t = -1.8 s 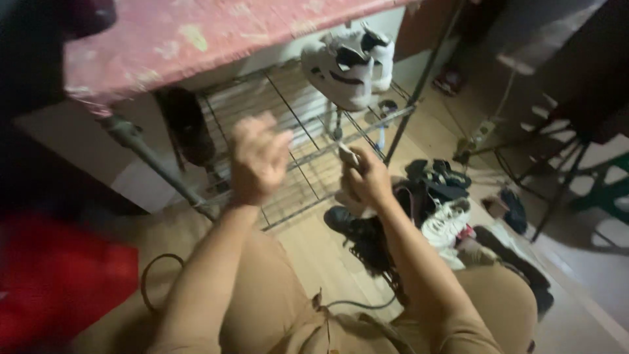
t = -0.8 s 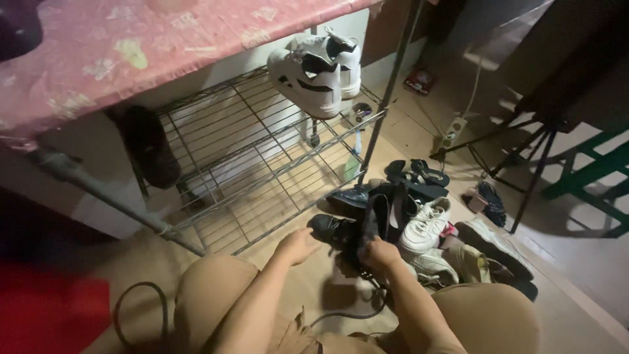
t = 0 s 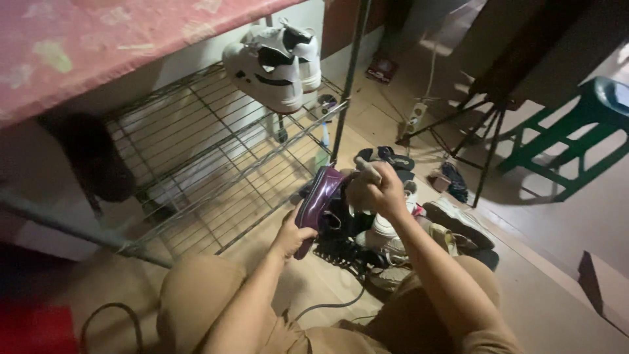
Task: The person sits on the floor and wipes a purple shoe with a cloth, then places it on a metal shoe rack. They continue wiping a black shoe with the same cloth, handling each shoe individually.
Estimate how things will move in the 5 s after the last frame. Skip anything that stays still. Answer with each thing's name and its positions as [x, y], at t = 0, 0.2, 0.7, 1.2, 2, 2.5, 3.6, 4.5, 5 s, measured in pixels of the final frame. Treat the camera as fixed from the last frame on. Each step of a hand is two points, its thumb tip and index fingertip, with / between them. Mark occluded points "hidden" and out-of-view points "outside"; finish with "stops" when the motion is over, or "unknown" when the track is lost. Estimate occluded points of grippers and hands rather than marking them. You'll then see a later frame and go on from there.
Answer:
purple flat shoe: [314, 208] [329, 211] [328, 215] [325, 213] [324, 213] [324, 214] [305, 207] [304, 215] [313, 210]
beige wiping cloth: [362, 187] [335, 204] [357, 182] [339, 200] [348, 193] [357, 188] [335, 172] [335, 171] [344, 179]
left hand: [320, 239]/[310, 206] [332, 242]/[327, 217] [328, 249]/[323, 213] [325, 238]/[318, 209] [323, 240]/[319, 209] [322, 236]/[316, 209] [306, 179]/[296, 166] [311, 186]/[303, 171] [311, 212]/[307, 177]
right hand: [368, 184]/[365, 170] [343, 210]/[331, 196] [364, 192]/[354, 178] [345, 213]/[335, 198] [351, 208]/[343, 193] [359, 198]/[354, 185] [333, 172]/[333, 169] [337, 182]/[331, 168] [325, 192]/[315, 185]

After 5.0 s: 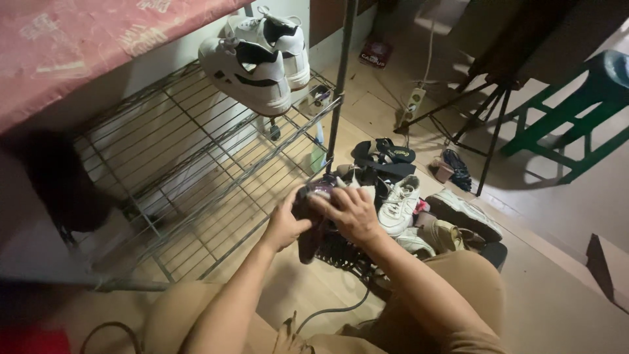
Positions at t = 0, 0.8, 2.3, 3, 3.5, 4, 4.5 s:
purple flat shoe: [312, 221] [313, 216] [316, 217] [323, 227] [325, 223] stops
beige wiping cloth: [344, 189] [333, 201] [334, 194] [354, 180] [342, 189] [370, 183] [362, 185]
left hand: [309, 224]/[303, 185] [303, 237]/[304, 195] [303, 238]/[274, 197] [306, 256]/[295, 203] [325, 239]/[316, 210] [322, 241]/[324, 214] [313, 238]/[324, 224]
right hand: [323, 205]/[312, 197] [332, 213]/[323, 199] [336, 209]/[329, 195] [356, 202]/[348, 183] [350, 203]/[334, 186] [374, 178]/[368, 163] [370, 179]/[364, 157]

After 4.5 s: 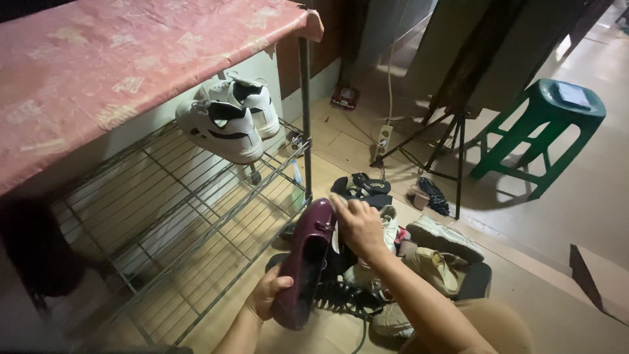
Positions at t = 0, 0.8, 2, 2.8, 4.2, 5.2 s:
purple flat shoe: [306, 264] [304, 270] [305, 274] [278, 258] [291, 267] [291, 268]
beige wiping cloth: [336, 221] [337, 222] [340, 256] [336, 246] [332, 224] [327, 228]
left hand: [292, 280]/[304, 264] [296, 294]/[293, 254] [294, 295]/[297, 264] [260, 274]/[289, 263] [270, 280]/[298, 285] [271, 278]/[297, 285]
right hand: [343, 215]/[334, 194] [343, 218]/[332, 205] [339, 234]/[324, 211] [333, 241]/[326, 218] [329, 222]/[323, 215] [325, 231]/[319, 220]

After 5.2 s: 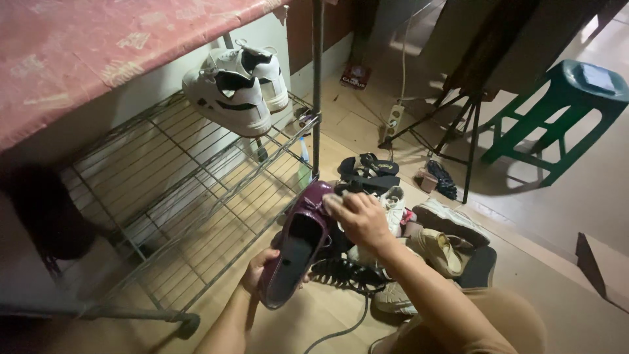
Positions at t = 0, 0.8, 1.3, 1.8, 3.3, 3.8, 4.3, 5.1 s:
purple flat shoe: [297, 244] [302, 231] [298, 232] [305, 236] [285, 225] [285, 228] [276, 234] [288, 247]
beige wiping cloth: [334, 205] [314, 220] [307, 236] [315, 230] [323, 271] [310, 271] [320, 276] [307, 263]
left hand: [277, 252]/[302, 260] [303, 249]/[306, 236] [290, 248]/[296, 234] [302, 246]/[306, 237] [268, 234]/[279, 225] [273, 233]/[287, 227] [278, 248]/[284, 240] [298, 247]/[296, 240]
right hand: [332, 208]/[327, 196] [322, 232]/[307, 222] [313, 249]/[313, 251] [311, 245]/[301, 234] [326, 239]/[306, 231] [311, 248]/[298, 226] [320, 254]/[313, 253] [305, 259]/[297, 238]

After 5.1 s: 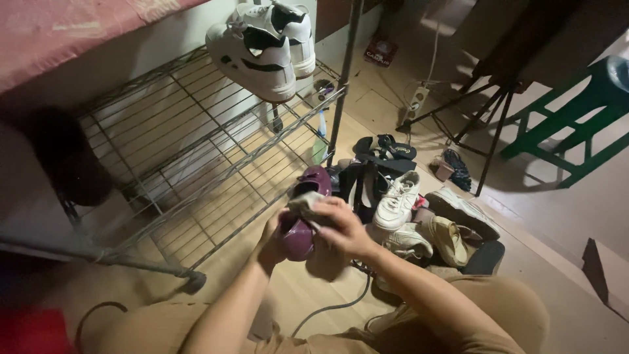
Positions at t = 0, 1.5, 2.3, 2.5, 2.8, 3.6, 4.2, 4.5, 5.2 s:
purple flat shoe: [304, 218] [293, 211] [291, 196] [285, 201] [273, 201] [292, 197] [322, 219] [317, 226] [322, 219]
beige wiping cloth: [320, 236] [315, 250] [320, 231] [320, 246] [317, 266] [328, 198] [353, 180] [333, 197] [370, 189]
left hand: [314, 219]/[311, 213] [293, 210]/[297, 212] [275, 201]/[305, 196] [276, 196]/[290, 197] [264, 197]/[259, 200] [308, 212]/[290, 198] [325, 248]/[307, 212] [327, 246]/[313, 213] [315, 245]/[316, 223]
right hand: [320, 232]/[313, 211] [319, 237]/[301, 221] [306, 244]/[317, 212] [310, 238]/[322, 204] [319, 252]/[319, 221] [332, 220]/[322, 207] [365, 193]/[349, 174] [338, 217]/[325, 208] [374, 189]/[371, 168]

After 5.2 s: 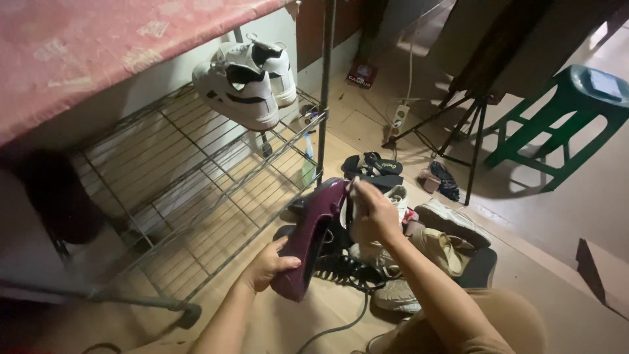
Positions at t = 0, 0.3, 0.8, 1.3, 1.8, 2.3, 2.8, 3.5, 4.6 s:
purple flat shoe: [312, 239] [308, 246] [302, 230] [303, 233] [315, 222] [313, 236] [320, 223] [286, 216] [297, 229]
beige wiping cloth: [357, 206] [342, 194] [351, 208] [304, 231] [326, 261] [314, 215] [291, 256] [303, 271] [344, 201]
left hand: [306, 266]/[306, 244] [294, 262]/[306, 255] [290, 237]/[298, 237] [285, 225]/[292, 233] [300, 239]/[298, 228] [304, 234]/[303, 225] [282, 228]/[289, 230] [274, 226]/[278, 223] [270, 228]/[306, 252]
right hand: [361, 206]/[356, 186] [349, 200]/[338, 187] [359, 205]/[355, 181] [317, 254]/[297, 233] [323, 252]/[299, 236] [324, 235]/[308, 218] [309, 268]/[286, 264] [308, 286]/[301, 283] [348, 210]/[342, 198]

